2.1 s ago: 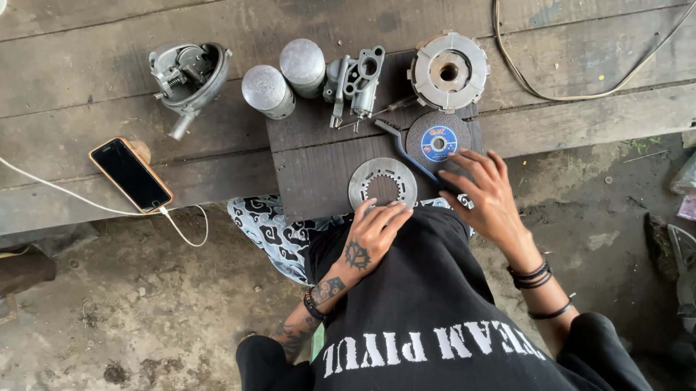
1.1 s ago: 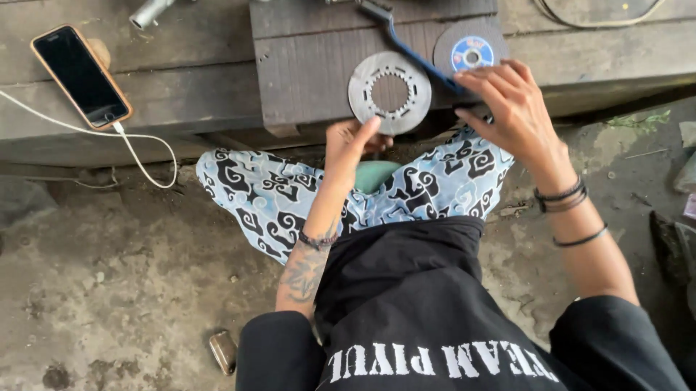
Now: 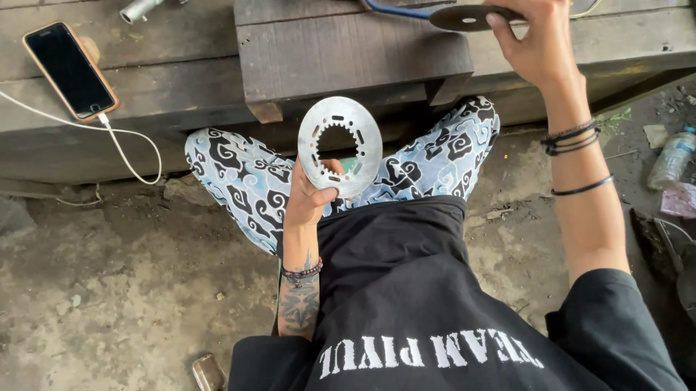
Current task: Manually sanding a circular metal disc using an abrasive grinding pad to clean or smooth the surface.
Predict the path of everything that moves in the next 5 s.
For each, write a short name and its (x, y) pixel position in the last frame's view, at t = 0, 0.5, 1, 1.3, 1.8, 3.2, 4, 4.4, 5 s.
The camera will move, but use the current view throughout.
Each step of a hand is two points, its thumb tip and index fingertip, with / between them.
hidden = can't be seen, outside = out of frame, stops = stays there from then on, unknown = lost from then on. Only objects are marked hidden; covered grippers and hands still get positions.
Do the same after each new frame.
silver toothed metal ring disc: (339, 147) (339, 149) (340, 150) (342, 168) (336, 182) (333, 192) (328, 151) (236, 146) (296, 168)
dark abrasive disc with blue label: (473, 18) (448, 25) (370, 177) (371, 193) (384, 232) (381, 244) (394, 152) (361, 215) (377, 185)
left hand: (338, 190)/(325, 137) (300, 162)/(331, 126) (292, 157)/(319, 108) (315, 183)/(313, 124) (302, 192)/(293, 147) (304, 208)/(288, 156) (277, 135)/(288, 118) (165, 141)/(188, 113) (243, 163)/(269, 134)
right hand: (489, 15)/(483, 6) (460, 25)/(473, 28) (387, 199)/(366, 168) (347, 238)/(352, 176) (373, 265)/(357, 221) (379, 274)/(360, 238) (388, 197)/(376, 146) (390, 184)/(362, 188) (400, 163)/(356, 168)

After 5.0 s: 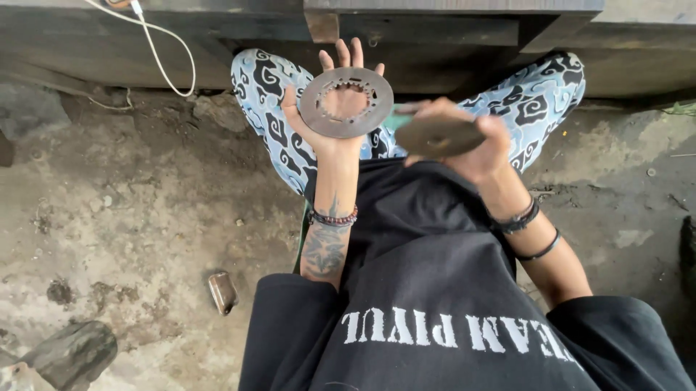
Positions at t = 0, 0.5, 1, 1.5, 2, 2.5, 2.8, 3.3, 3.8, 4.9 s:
silver toothed metal ring disc: (346, 102) (364, 102) (402, 122) (393, 130) (390, 109) (394, 97) (415, 98) (410, 95) (415, 106) (415, 127)
dark abrasive disc with blue label: (439, 138) (464, 141) (455, 172) (442, 195) (448, 162) (492, 163) (534, 115) (518, 142) (483, 166) (475, 198)
left hand: (288, 87)/(322, 55) (302, 113)/(315, 7) (367, 150)/(366, 92) (362, 169)/(346, 122) (323, 117)/(351, 46) (336, 107)/(359, 4) (308, 79)/(411, 1) (345, 82)/(391, 8) (342, 97)/(379, 27) (338, 117)/(382, 46)
right hand: (479, 116)/(419, 113) (509, 147)/(427, 113) (429, 218)/(434, 162) (416, 241)/(416, 187) (425, 208)/(424, 149) (563, 165)/(448, 100) (596, 110)/(485, 83) (495, 199)/(494, 127) (471, 210)/(476, 158) (467, 234)/(466, 185)

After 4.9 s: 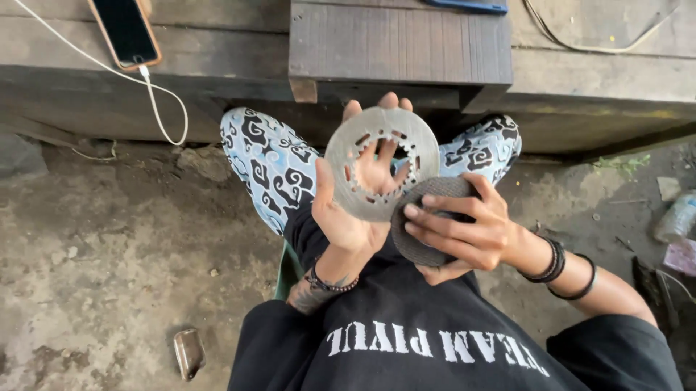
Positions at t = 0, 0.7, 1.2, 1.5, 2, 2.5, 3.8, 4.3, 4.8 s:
dark abrasive disc with blue label: (434, 222) (432, 224) (425, 222) (449, 196) (438, 197) (436, 200) (430, 211) (437, 196) (444, 186)
left hand: (321, 155)/(355, 104) (325, 156)/(361, 106) (330, 161)/(360, 111) (328, 160)/(360, 118) (319, 162)/(351, 113) (315, 164)/(364, 105) (309, 159)/(356, 99) (301, 168)/(339, 102) (304, 168)/(338, 104)
right hand: (430, 252)/(426, 211) (426, 264)/(421, 215) (428, 271)/(417, 213) (437, 264)/(431, 204) (428, 261)/(421, 204) (423, 250)/(422, 211) (415, 269)/(405, 221) (413, 258)/(413, 211) (417, 253)/(417, 203)

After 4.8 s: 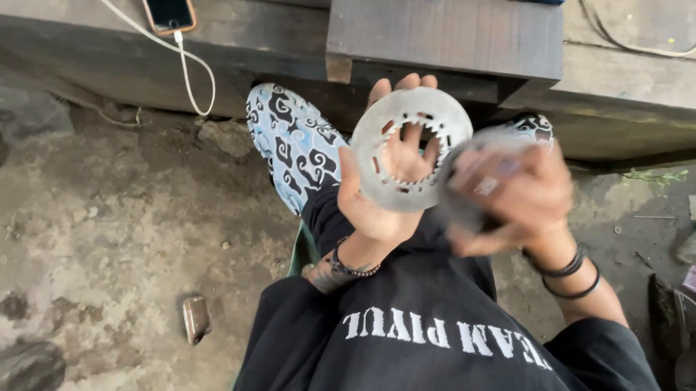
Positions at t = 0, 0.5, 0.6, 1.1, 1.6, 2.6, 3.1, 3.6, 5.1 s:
silver toothed metal ring disc: (411, 150) (416, 151) (412, 151) (409, 153) (414, 157) (431, 169) (425, 162) (430, 162) (428, 157)
dark abrasive disc with blue label: (487, 181) (487, 196) (491, 185) (499, 173) (511, 169) (520, 177) (490, 198) (470, 214) (467, 211)
left hand: (344, 148)/(383, 85) (346, 147)/(389, 85) (347, 146)/(390, 85) (346, 147)/(386, 89) (350, 151)/(397, 92) (369, 144)/(428, 100) (362, 144)/(416, 93) (363, 139)/(419, 91) (358, 143)/(412, 87)
right hand: (450, 247)/(455, 196) (449, 253)/(458, 206) (452, 233)/(462, 188) (459, 226)/(465, 181) (464, 234)/(473, 186) (470, 236)/(472, 186) (467, 245)/(459, 208) (453, 252)/(449, 216) (449, 247)/(446, 210)

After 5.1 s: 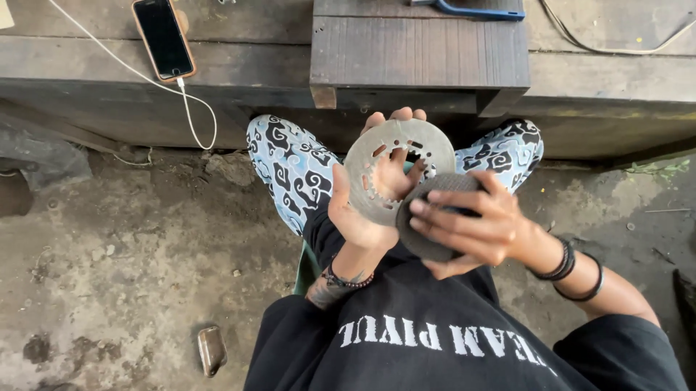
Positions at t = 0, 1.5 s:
silver toothed metal ring disc: (399, 172) (428, 176)
dark abrasive disc with blue label: (440, 217) (520, 183)
left hand: (334, 164)/(377, 111) (377, 173)/(424, 111)
right hand: (428, 253)/(422, 218) (573, 175)/(468, 165)

